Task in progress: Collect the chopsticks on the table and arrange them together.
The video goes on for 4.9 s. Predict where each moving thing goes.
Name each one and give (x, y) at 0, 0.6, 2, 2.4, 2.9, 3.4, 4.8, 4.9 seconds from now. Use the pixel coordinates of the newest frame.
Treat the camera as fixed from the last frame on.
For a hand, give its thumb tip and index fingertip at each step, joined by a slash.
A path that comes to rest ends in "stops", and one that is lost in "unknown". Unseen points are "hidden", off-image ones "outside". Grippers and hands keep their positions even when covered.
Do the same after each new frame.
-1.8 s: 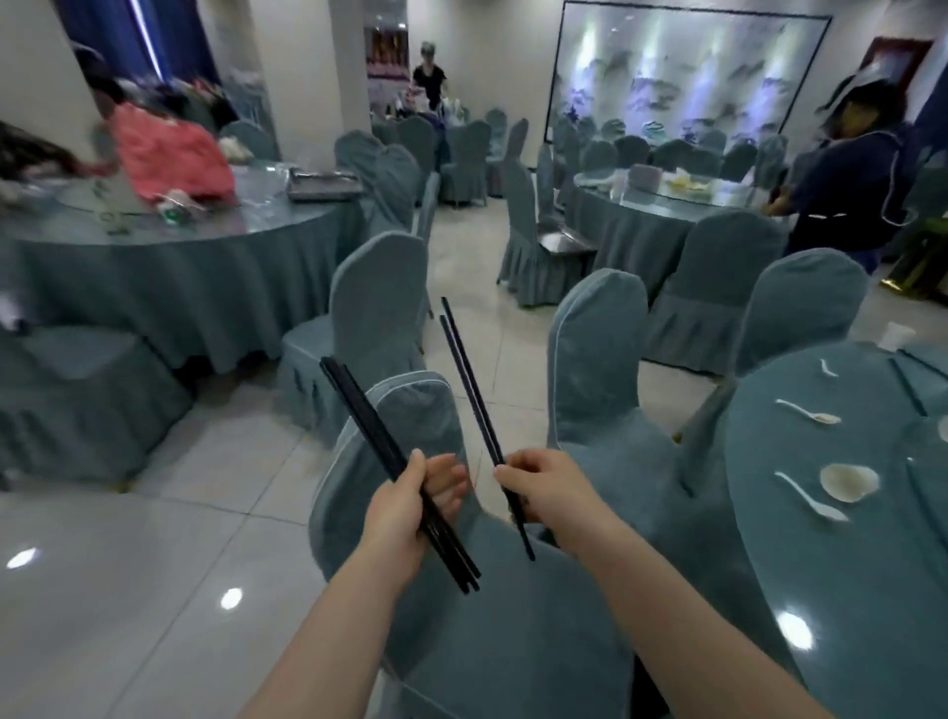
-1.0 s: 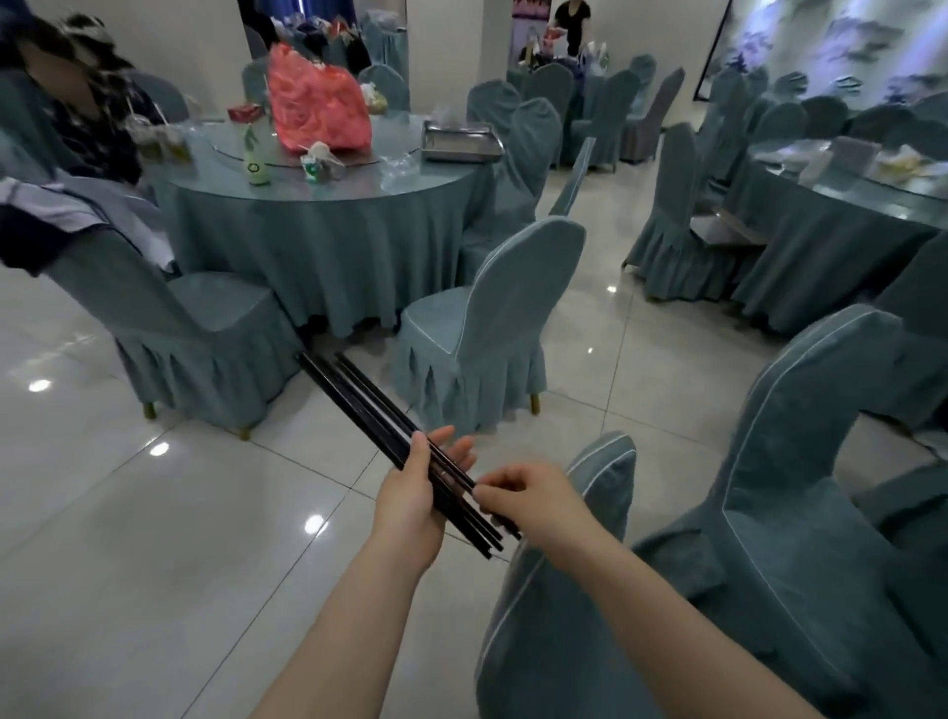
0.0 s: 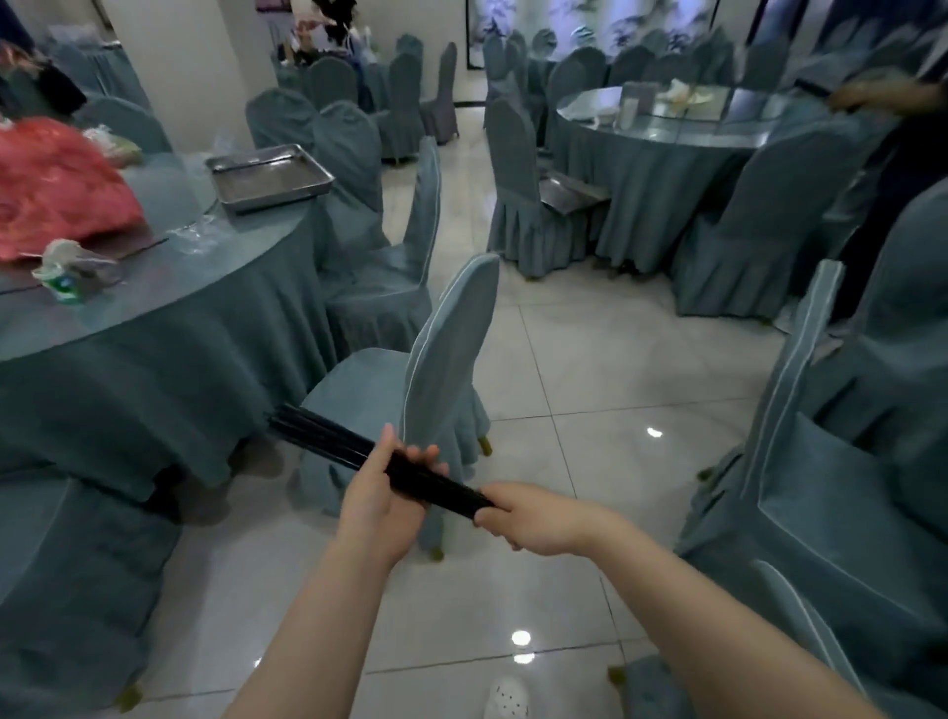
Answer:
bundle of black chopsticks: (388, 464) (559, 256) (921, 152) outside outside outside (936, 140) (938, 141)
left hand: (399, 426)/(405, 450) (557, 232)/(563, 243) outside/(940, 134) outside outside outside outside outside
right hand: (474, 511)/(484, 522) (672, 258)/(659, 260) outside outside outside outside outside outside

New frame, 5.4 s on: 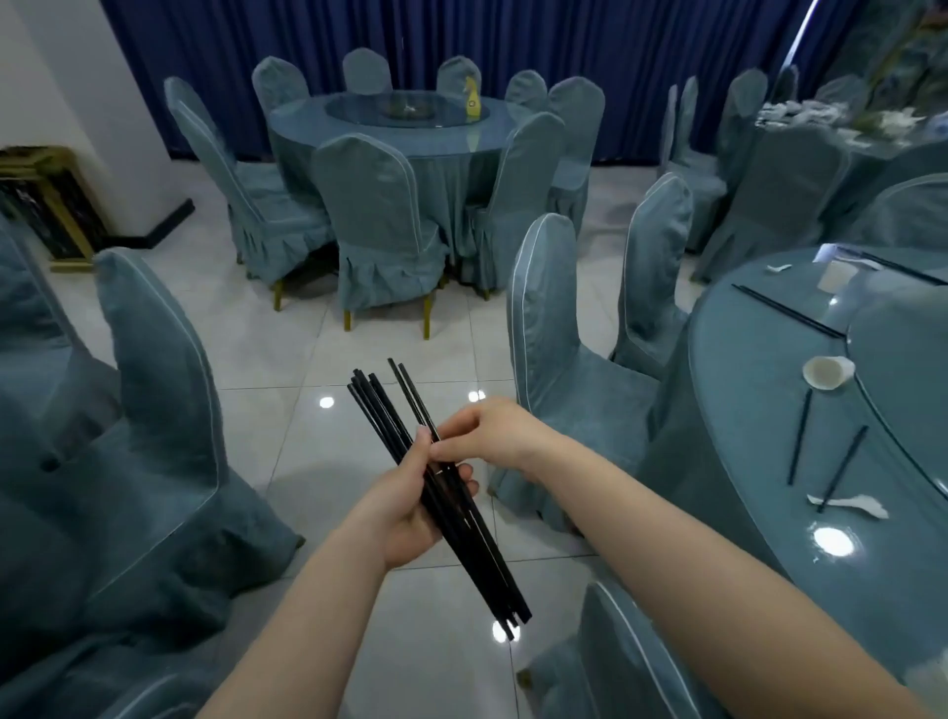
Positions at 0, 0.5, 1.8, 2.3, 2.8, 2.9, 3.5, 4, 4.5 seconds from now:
bundle of black chopsticks: (440, 501) (463, 345) (641, 270) (576, 228) (476, 209) (469, 210) (488, 181) (556, 170) (627, 151)
pair of black chopsticks: (822, 452) (822, 452) (799, 412) (696, 332) (501, 190) (484, 191) (498, 169) hidden hidden
left hand: (428, 425)/(468, 444) (466, 305)/(472, 321) (659, 255)/(654, 258) (588, 207)/(584, 215) (486, 192)/(495, 194) (478, 193)/(489, 194) (494, 170)/(500, 169) (565, 163)/(569, 162) (640, 143)/(635, 142)
right hand: (428, 450)/(428, 445) (538, 323)/(537, 329) (797, 442)/(800, 440) (691, 356)/(692, 363) (507, 207)/(503, 205) (494, 206)/(486, 204) (514, 187)/(512, 183) (577, 179)/(570, 175) (636, 162)/(638, 156)

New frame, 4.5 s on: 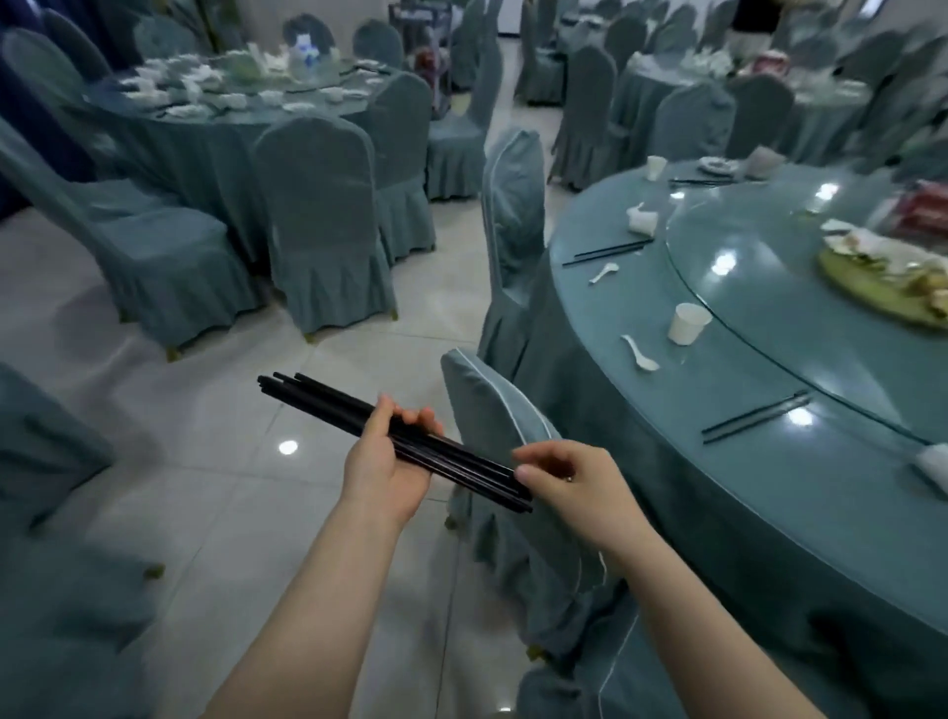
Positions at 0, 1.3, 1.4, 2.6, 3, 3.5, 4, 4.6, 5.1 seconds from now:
bundle of black chopsticks: (397, 442) (528, 297) (523, 291) (355, 195) (380, 154) (446, 122) (499, 113) (525, 111) (521, 96)
pair of black chopsticks: (757, 417) (723, 407) (716, 379) (374, 209) hidden hidden hidden hidden hidden
pair of black chopsticks: (607, 252) (607, 252) (607, 252) (607, 252) (607, 252) (607, 252) (607, 252) (609, 244) (592, 169)
left hand: (390, 393)/(400, 413) (516, 275)/(527, 284) (508, 261)/(523, 274) (356, 179)/(365, 180) (381, 146)/(386, 143) (452, 112)/(459, 109) (507, 107)/(513, 104) (532, 106)/(537, 103) (533, 94)/(532, 91)
right hand: (514, 472)/(510, 461) (709, 423)/(712, 428) (698, 392)/(699, 395) (389, 206)/(383, 210) (454, 180)/(450, 186) (543, 241)/(543, 243) (577, 261)/(576, 266) (586, 252)/(582, 255) (569, 178)/(561, 180)

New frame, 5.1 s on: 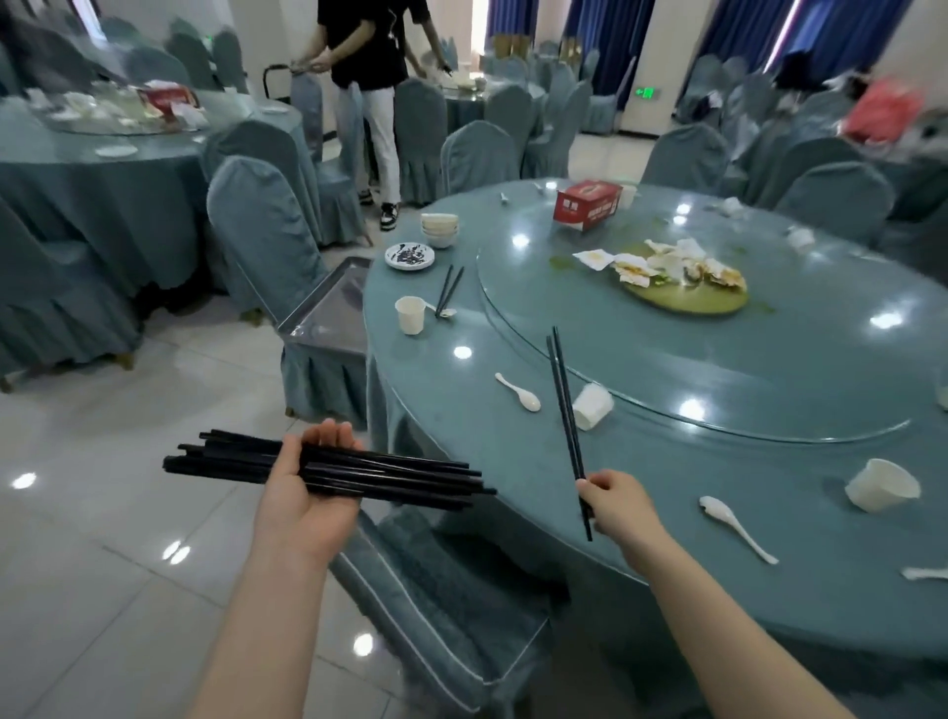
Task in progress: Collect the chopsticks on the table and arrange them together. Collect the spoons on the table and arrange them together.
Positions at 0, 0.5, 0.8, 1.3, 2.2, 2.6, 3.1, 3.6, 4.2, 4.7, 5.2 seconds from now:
bundle of black chopsticks: (326, 470) (137, 495) (62, 491) (12, 353) (315, 232) (444, 253) (454, 274) stops
pair of black chopsticks: (570, 433) (210, 378) (35, 432) hidden hidden hidden hidden hidden hidden hidden hidden
white soup spoon with dark stains: (441, 311) (441, 311) (441, 311) (441, 311) (441, 311) (441, 311) (441, 311) (441, 311) (455, 287) (419, 255) (455, 265)
left hand: (299, 424)/(317, 428) (59, 440)/(78, 464) outside/(32, 438) outside/(2, 314) (254, 214)/(266, 218) (332, 200)/(345, 205) (365, 211)/(374, 211) (388, 220)/(396, 221) (404, 223)/(410, 222) (414, 242)/(424, 246) (450, 266)/(449, 267)
right hand: (578, 484)/(577, 502) (262, 447)/(255, 461) (105, 448)/(97, 462) (115, 330)/(106, 338) (314, 264)/(311, 264) (440, 277)/(437, 281) (452, 294)/(456, 296) (462, 320)/(465, 320) (463, 300)/(461, 294) (426, 266)/(425, 265) (478, 326)/(476, 326)

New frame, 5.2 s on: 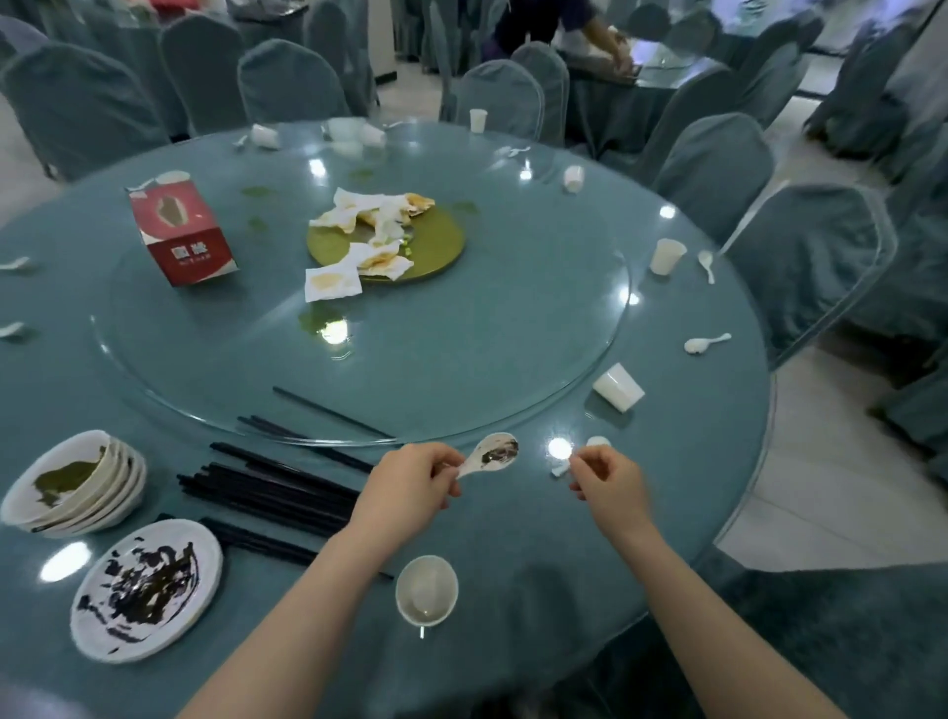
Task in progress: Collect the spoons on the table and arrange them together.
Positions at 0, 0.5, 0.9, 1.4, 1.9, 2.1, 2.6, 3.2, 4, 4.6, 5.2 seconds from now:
white soup spoon with dark stains: (486, 457) (496, 432) (525, 451) (746, 538) outside outside outside (853, 355) (728, 382) (714, 348) (723, 315)
white soup spoon: (584, 452) (588, 461) (626, 454) (727, 519) outside outside (917, 333) (844, 357) (732, 379) (718, 345) (727, 312)
white soup spoon: (705, 342) (705, 342) (705, 342) (705, 342) (705, 342) (705, 342) (705, 342) (705, 342) (701, 343) (708, 283) (699, 283)
left hand: (452, 469)/(471, 472) (466, 468)/(489, 448) (490, 487)/(516, 467) (695, 538)/(746, 540) outside outside (915, 370)/(937, 364) (861, 374)/(869, 363) (750, 387)/(748, 376) (732, 349)/(730, 341) (740, 316)/(739, 312)
right hand: (575, 462)/(572, 464) (601, 457)/(584, 456) (606, 455)/(602, 451) (748, 517)/(756, 505) outside outside outside (936, 336)/(938, 334) (721, 342)/(694, 326) (711, 280)/(714, 282) (705, 266)/(701, 270)

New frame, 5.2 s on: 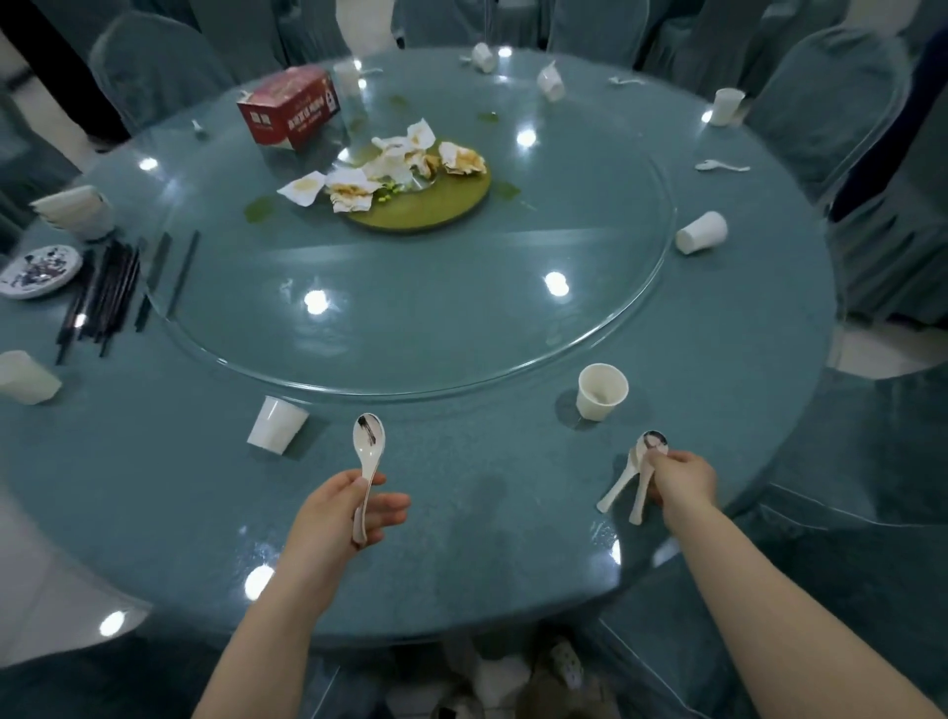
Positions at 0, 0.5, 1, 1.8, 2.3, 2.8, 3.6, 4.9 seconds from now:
white soup spoon with dark stains: (367, 464) (479, 445) outside hidden outside outside outside (890, 135)
white soup spoon: (367, 464) (479, 445) outside hidden outside outside outside (890, 135)
white soup spoon: (628, 471) (668, 492) outside outside outside outside outside (873, 148)
white soup spoon: (646, 474) (671, 499) outside outside outside outside outside (882, 141)
left hand: (360, 482)/(382, 482) (467, 467)/(486, 470) outside unknown
right hand: (651, 458)/(651, 460) (678, 464)/(691, 460) outside unknown

